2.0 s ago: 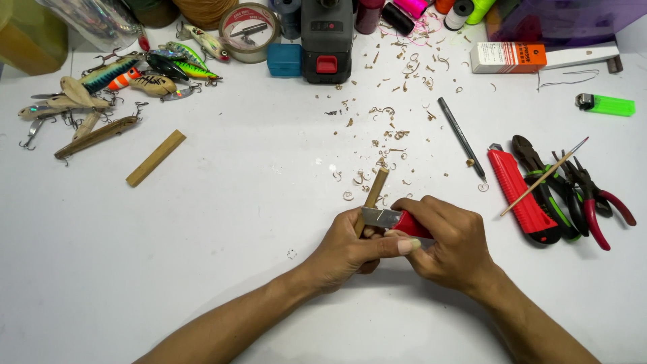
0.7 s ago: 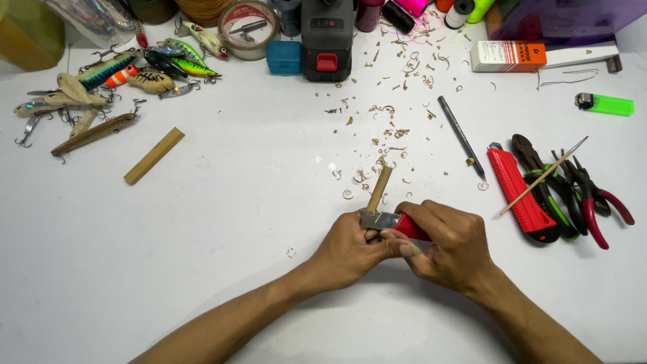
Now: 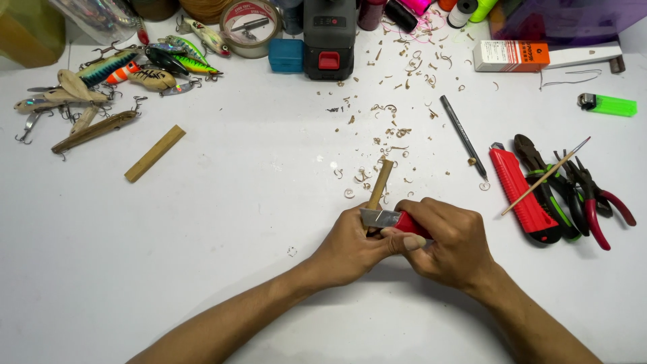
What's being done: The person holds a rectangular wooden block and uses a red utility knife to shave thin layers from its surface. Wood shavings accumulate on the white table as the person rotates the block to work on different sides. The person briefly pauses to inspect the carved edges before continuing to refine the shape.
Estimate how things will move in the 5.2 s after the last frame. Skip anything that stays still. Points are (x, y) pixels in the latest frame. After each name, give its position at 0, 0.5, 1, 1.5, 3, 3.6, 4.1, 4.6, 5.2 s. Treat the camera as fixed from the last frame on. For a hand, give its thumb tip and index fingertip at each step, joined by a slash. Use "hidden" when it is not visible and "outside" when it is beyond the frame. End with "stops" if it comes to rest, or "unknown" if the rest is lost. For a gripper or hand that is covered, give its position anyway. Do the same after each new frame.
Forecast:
rectangular wooden block: (377, 194) (380, 198) (380, 202) (377, 201) (377, 203) (370, 196) (367, 204) (368, 200) (366, 194)
red utility knife with exposed blade: (408, 223) (414, 226) (418, 220) (416, 225) (418, 220) (450, 198) (441, 211) (444, 209) (441, 217)
left hand: (421, 238)/(383, 237) (413, 249)/(402, 231) (412, 233)/(388, 240) (398, 235)/(397, 228) (404, 225)/(378, 242) (380, 211)/(379, 227) (375, 213)/(383, 230) (387, 217)/(386, 230) (381, 207)/(376, 225)
right hand: (391, 233)/(397, 209) (391, 238)/(402, 211) (395, 224)/(405, 206) (396, 231)/(402, 211) (394, 222)/(406, 207) (433, 192)/(436, 179) (414, 216)/(404, 194) (417, 208)/(416, 167) (418, 218)/(416, 181)

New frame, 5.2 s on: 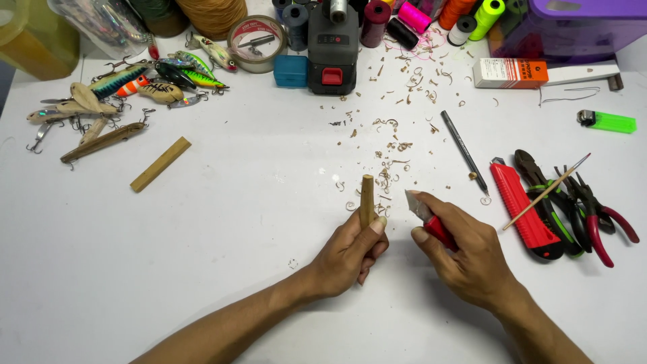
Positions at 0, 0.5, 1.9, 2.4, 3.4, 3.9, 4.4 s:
red utility knife with exposed blade: (441, 232) (424, 235) (421, 236) (421, 235) (424, 233) stops
left hand: (382, 221)/(377, 239) (395, 259)/(368, 234) (399, 243)/(382, 236) (392, 239)/(387, 232) (392, 233)/(363, 242) (400, 233)/(366, 248) (403, 249)/(366, 229)
right hand: (419, 233)/(417, 196) (402, 240)/(411, 220) (389, 241)/(411, 225) (393, 237)/(408, 219) (391, 232)/(412, 217) (397, 224)/(418, 211) (395, 228)/(412, 212)

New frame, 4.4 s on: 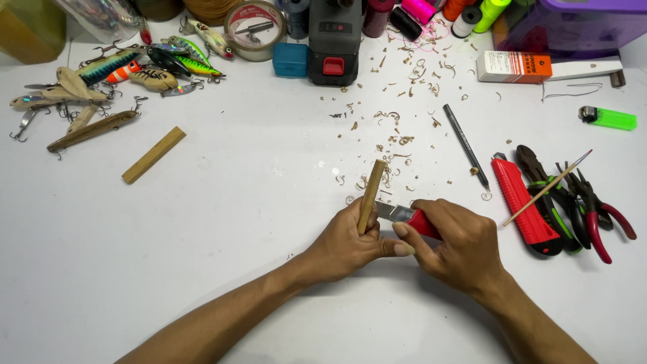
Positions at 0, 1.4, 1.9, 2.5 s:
left hand: (405, 245)/(368, 225) (395, 228)/(383, 228) (391, 223)/(370, 237) (404, 221)/(360, 227)

